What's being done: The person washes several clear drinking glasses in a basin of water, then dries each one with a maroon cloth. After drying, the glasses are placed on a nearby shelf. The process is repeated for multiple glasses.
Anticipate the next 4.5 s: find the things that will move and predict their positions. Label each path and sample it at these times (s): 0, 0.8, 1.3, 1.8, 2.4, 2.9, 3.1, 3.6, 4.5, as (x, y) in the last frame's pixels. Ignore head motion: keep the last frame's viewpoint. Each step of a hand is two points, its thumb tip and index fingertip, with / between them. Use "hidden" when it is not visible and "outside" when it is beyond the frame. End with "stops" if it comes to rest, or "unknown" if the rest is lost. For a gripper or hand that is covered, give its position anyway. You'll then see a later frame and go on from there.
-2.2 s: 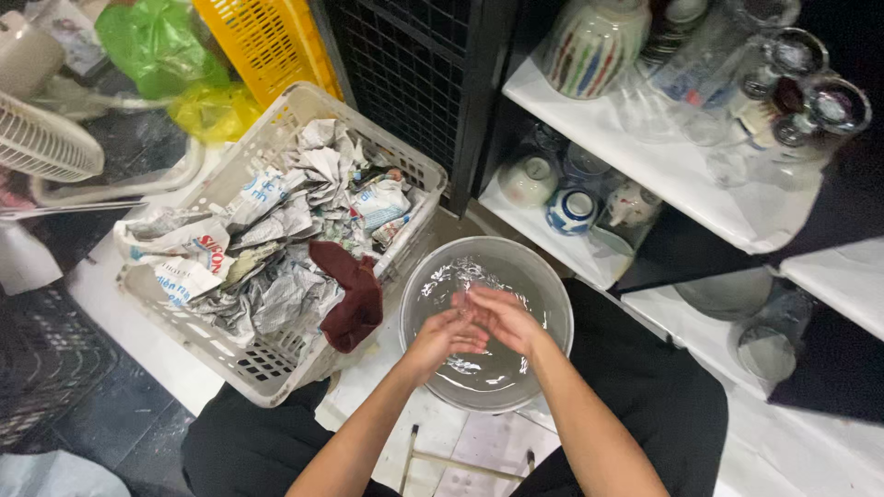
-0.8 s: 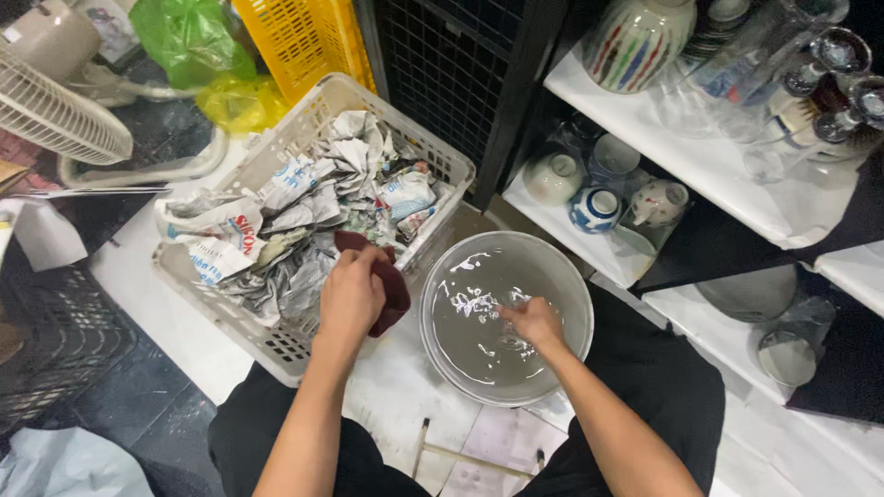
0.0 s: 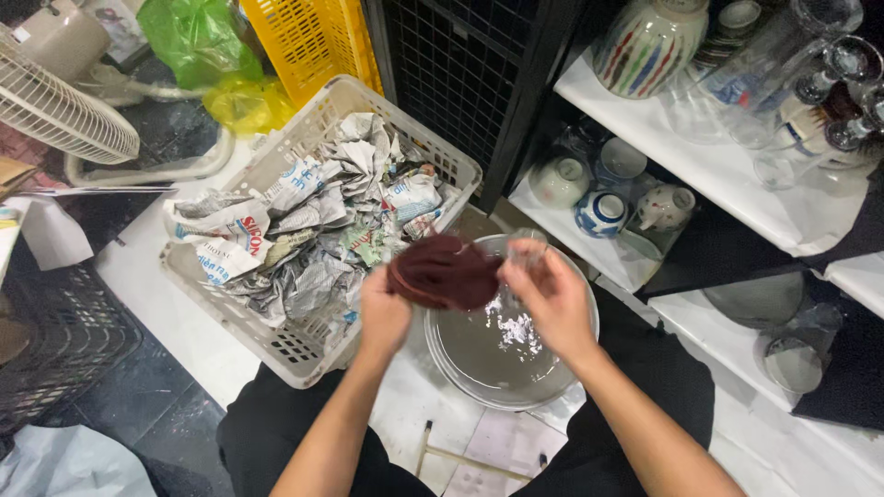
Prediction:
maroon cloth: (442, 273) (428, 324) (444, 310) (456, 311) (443, 326) (443, 312) (445, 307) (441, 305) (459, 316)
small clear stemmed glass: (522, 262) (470, 312) (461, 301) (485, 293) (495, 307) (482, 288) (488, 282) (479, 289) (497, 304)
left hand: (418, 273)/(420, 256) (466, 310)/(472, 291) (473, 343)/(460, 334) (500, 288)/(520, 298) (492, 300)/(482, 291) (502, 302)/(499, 249) (507, 291)/(510, 244) (466, 280)/(482, 268) (470, 315)/(476, 282)
right hand: (513, 275)/(513, 252) (467, 303)/(471, 259) (524, 263)/(499, 258) (547, 275)/(502, 255) (487, 330)/(485, 294) (524, 294)/(527, 271) (530, 290)/(534, 266) (479, 311)/(509, 282) (520, 302)/(522, 255)

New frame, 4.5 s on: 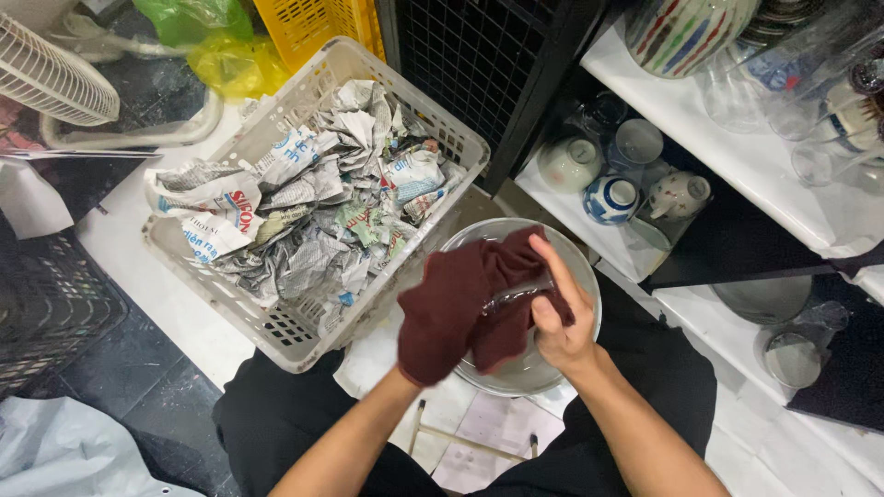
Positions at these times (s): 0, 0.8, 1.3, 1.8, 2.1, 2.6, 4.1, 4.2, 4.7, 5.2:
maroon cloth: (470, 304) (478, 300) (460, 299) (478, 280) (456, 291) (448, 302) (463, 278) (448, 274) (477, 287) (448, 276)
small clear stemmed glass: (514, 294) (492, 293) (523, 299) (502, 260) (493, 272) (483, 298) (498, 263) (486, 271) (484, 276) (462, 282)
left hand: (484, 305)/(492, 270) (510, 342)/(525, 291) (504, 302)/(489, 238) (489, 302)/(480, 247) (496, 295)/(500, 252) (505, 320)/(486, 289) (465, 258)/(486, 239) (416, 243)/(448, 221) (466, 287)/(484, 268) (411, 265)/(456, 243)
right hand: (540, 293)/(542, 241) (528, 304)/(566, 240) (557, 246)/(528, 238) (584, 268)/(591, 227) (543, 291)/(542, 263) (512, 345)/(505, 303) (526, 275)/(519, 259) (512, 297)/(511, 269) (507, 302)/(508, 281) (484, 322)/(493, 300)

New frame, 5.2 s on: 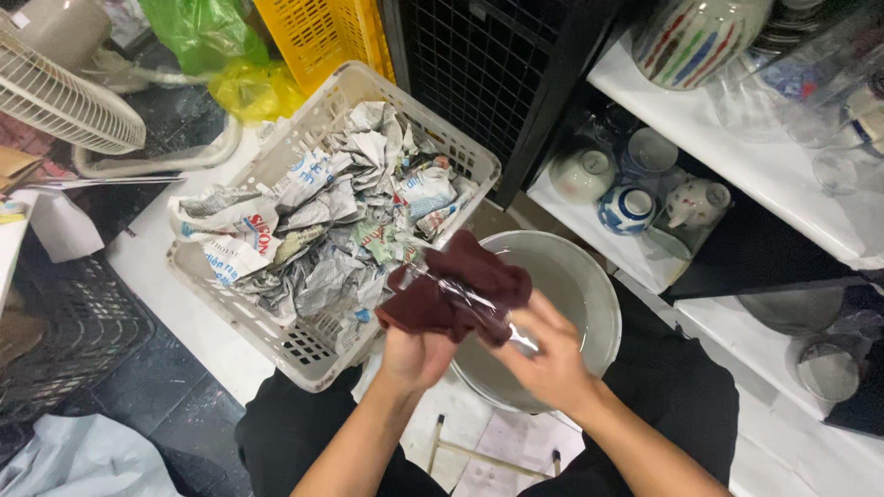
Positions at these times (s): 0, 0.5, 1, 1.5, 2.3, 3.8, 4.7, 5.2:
maroon cloth: (453, 293) (442, 301) (453, 301) (468, 312) (466, 298) (498, 318) (486, 297) (494, 291)
small clear stemmed glass: (467, 298) (446, 295) (463, 299) (482, 306) (483, 310) (516, 309) (540, 304) (533, 311)
left hand: (416, 283)/(460, 259) (400, 281)/(434, 259) (434, 298)/(455, 283) (493, 344)/(480, 288) (472, 320)/(466, 287) (477, 296)/(496, 320) (495, 309)/(484, 291) (445, 282)/(463, 271)
right hand: (490, 338)/(497, 316) (498, 394)/(480, 343) (467, 379)/(465, 324) (514, 323)/(495, 318) (508, 320)/(514, 289) (494, 333)/(499, 292) (508, 305)/(523, 277) (559, 290)/(540, 270)

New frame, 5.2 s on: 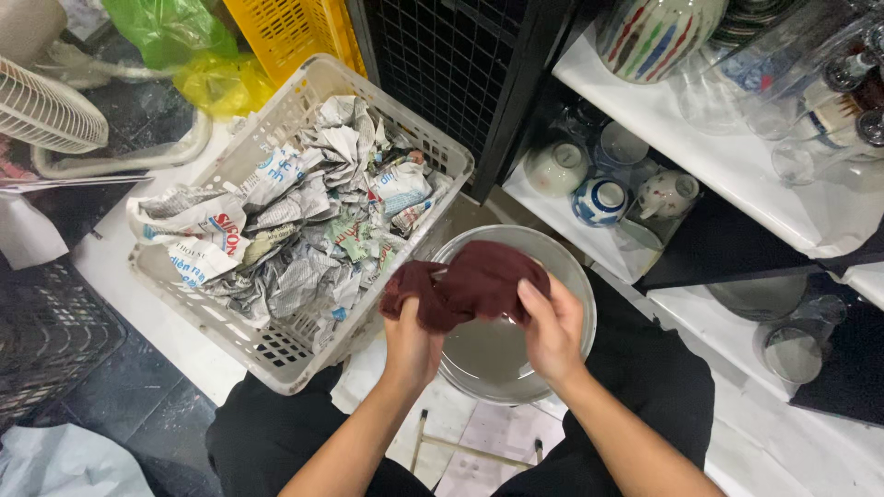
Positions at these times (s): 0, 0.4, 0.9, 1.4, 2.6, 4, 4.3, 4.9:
maroon cloth: (467, 287) (459, 301) (484, 289) (459, 288) (375, 275) stops
small clear stemmed glass: (506, 306) (490, 307) (517, 302) (546, 267) (490, 299) outside outside outside
left hand: (417, 281)/(435, 269) (425, 288)/(451, 277) (470, 302)/(485, 298) (430, 294)/(436, 281) (451, 327)/(431, 286) outside outside outside
right hand: (529, 285)/(510, 265) (483, 343)/(491, 279) (484, 295)/(497, 264) (537, 250)/(546, 256) (472, 322)/(483, 256) outside outside outside

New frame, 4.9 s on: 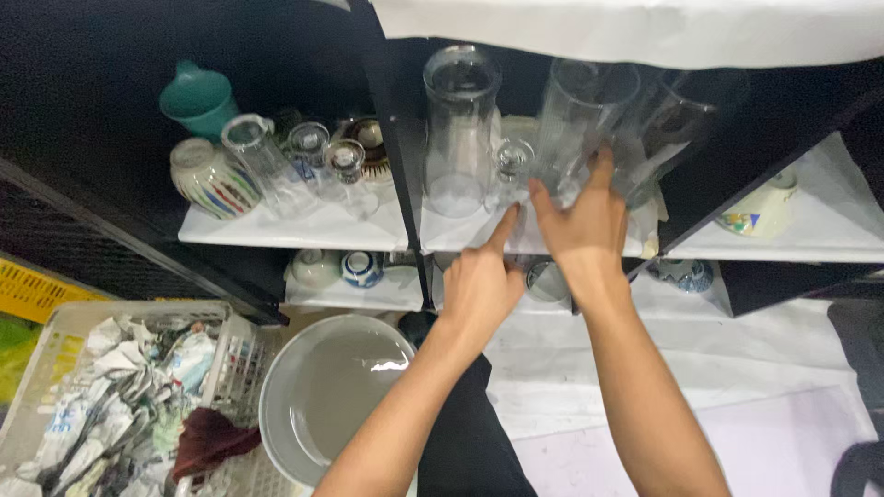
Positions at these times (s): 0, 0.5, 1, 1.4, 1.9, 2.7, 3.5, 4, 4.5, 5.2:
tall clear drinking glass: (580, 124) (584, 141) (555, 234) (318, 358) (345, 379) (351, 367) (364, 386) (352, 392) (353, 389) (351, 398)
left hand: (505, 269)/(509, 201) (514, 268)/(514, 202) (460, 316)/(463, 277) (347, 393)/(313, 334) (365, 396)/(338, 371) (363, 373)/(349, 381) (360, 385)/(352, 389) (319, 386)/(321, 396) (371, 406)/(341, 396) (363, 416)/(344, 415)
right hand: (533, 180)/(609, 137) (531, 192)/(590, 151) (494, 286)/(540, 235) (341, 397)/(332, 342) (375, 382)/(375, 352) (331, 367)/(364, 337) (379, 356)/(387, 361) (361, 364)/(375, 368) (354, 360)/(371, 361) (350, 361)/(359, 370)

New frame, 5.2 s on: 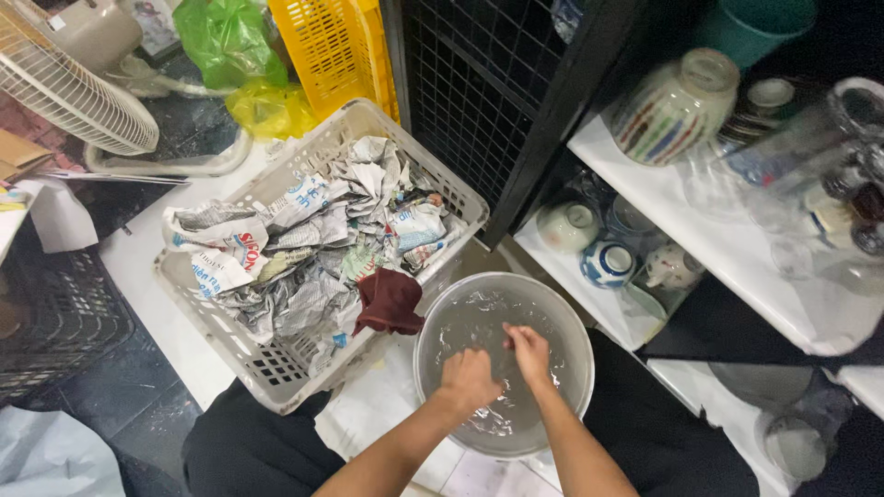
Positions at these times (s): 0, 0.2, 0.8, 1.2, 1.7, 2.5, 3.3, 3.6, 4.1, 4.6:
tall clear drinking glass: (500, 362) (500, 357) (481, 362) (481, 372) (486, 352) (484, 358) (476, 371) (490, 366) (499, 360) (516, 347)
left hand: (502, 388)/(481, 369) (498, 383)/(479, 357) (485, 395)/(464, 352) (473, 338)/(493, 370) (494, 389)/(486, 353) (469, 330)/(481, 342) (475, 329)/(444, 336) (480, 328)/(480, 345) (486, 350)/(511, 351) (488, 316)/(498, 338)
right hand: (508, 324)/(506, 336) (512, 321)/(508, 338) (494, 360)/(489, 358) (514, 310)/(526, 344) (476, 322)/(504, 328) (480, 333)/(490, 339) (473, 357)/(466, 373) (496, 391)/(497, 362) (530, 394)/(521, 342) (540, 328)/(546, 332)

